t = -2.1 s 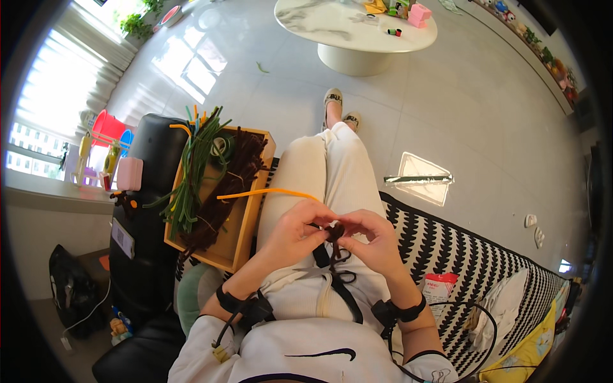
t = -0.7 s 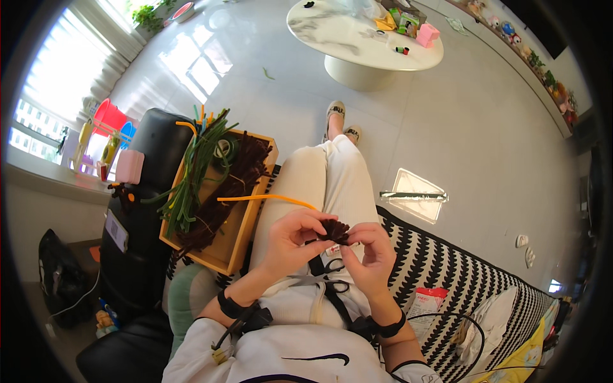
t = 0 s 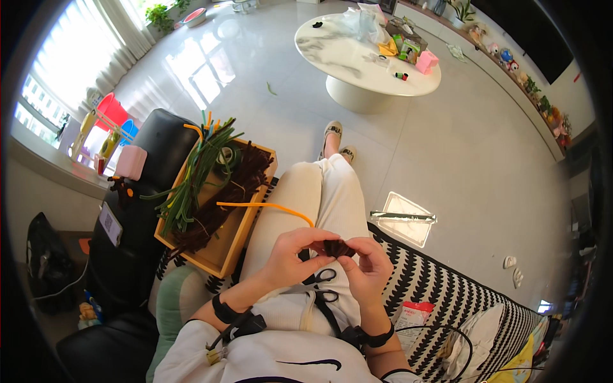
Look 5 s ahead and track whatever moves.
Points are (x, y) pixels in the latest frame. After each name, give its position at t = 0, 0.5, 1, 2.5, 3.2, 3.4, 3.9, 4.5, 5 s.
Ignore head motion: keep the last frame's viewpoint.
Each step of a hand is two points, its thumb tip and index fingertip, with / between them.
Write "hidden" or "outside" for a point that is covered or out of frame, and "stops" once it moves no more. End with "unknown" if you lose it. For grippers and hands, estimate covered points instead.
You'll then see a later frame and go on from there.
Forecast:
left hand: (328, 258)/(336, 236) (328, 250)/(326, 238) (327, 248)/(327, 237) (321, 250)/(322, 246) (326, 250)/(327, 238) (324, 241)/(325, 229) (325, 242)/(328, 226) (329, 251)/(332, 235) (327, 249)/(329, 232)
right hand: (337, 257)/(348, 243) (341, 244)/(340, 229) (348, 241)/(352, 227) (330, 251)/(345, 229) (332, 254)/(340, 237) (336, 249)/(343, 235) (335, 251)/(342, 236) (341, 246)/(344, 239) (336, 250)/(342, 236)

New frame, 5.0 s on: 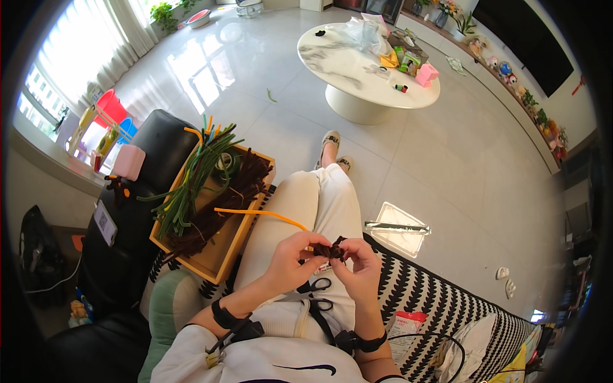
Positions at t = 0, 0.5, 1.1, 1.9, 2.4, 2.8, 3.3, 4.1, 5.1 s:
brown pipe-cleaner flower: (330, 251) (332, 252) (328, 249) (325, 249) (327, 244) (324, 240) (324, 244) (327, 243) (324, 239)
left hand: (323, 259)/(326, 242) (326, 260)/(329, 245) (321, 251)/(321, 232) (314, 249)/(317, 236) (320, 245)/(321, 232) (323, 249)/(319, 233) (321, 250)/(320, 227) (323, 250)/(325, 227) (317, 242)/(319, 228)
right hand: (332, 259)/(339, 246) (331, 261)/(336, 251) (337, 257)/(339, 246) (333, 259)/(333, 254) (324, 245)/(322, 241) (335, 248)/(336, 239) (327, 255)/(331, 244) (329, 255)/(330, 246) (322, 252)/(328, 244)

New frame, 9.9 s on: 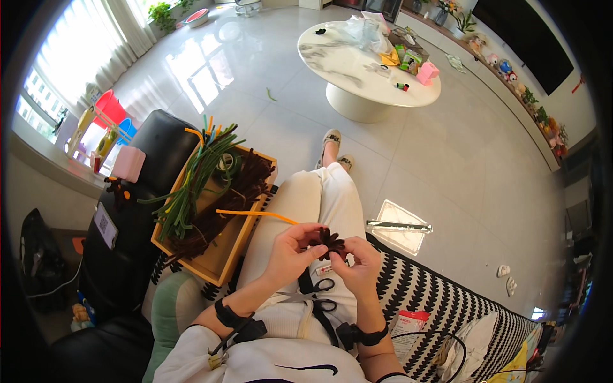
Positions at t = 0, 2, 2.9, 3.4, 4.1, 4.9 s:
left hand: (323, 249)/(323, 226) (323, 244)/(321, 234) (322, 245)/(320, 236) (322, 242)/(320, 232) (312, 233)/(315, 228) (316, 237)/(316, 229)

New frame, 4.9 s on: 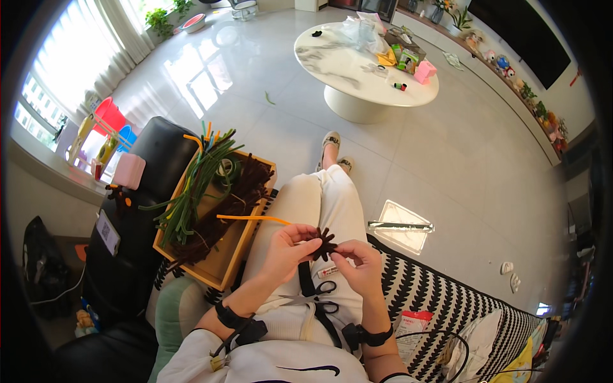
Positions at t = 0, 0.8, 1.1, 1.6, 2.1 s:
brown pipe-cleaner flower: (323, 245) (332, 252) (332, 251) (334, 252) (329, 254)
left hand: (317, 240)/(316, 232) (326, 256)/(327, 244) (326, 255)/(326, 241) (320, 257)/(324, 253) (325, 257)/(327, 249)
right hand: (333, 257)/(336, 250) (340, 249)/(341, 247) (345, 243)/(345, 240) (333, 254)/(336, 249) (333, 256)/(339, 252)

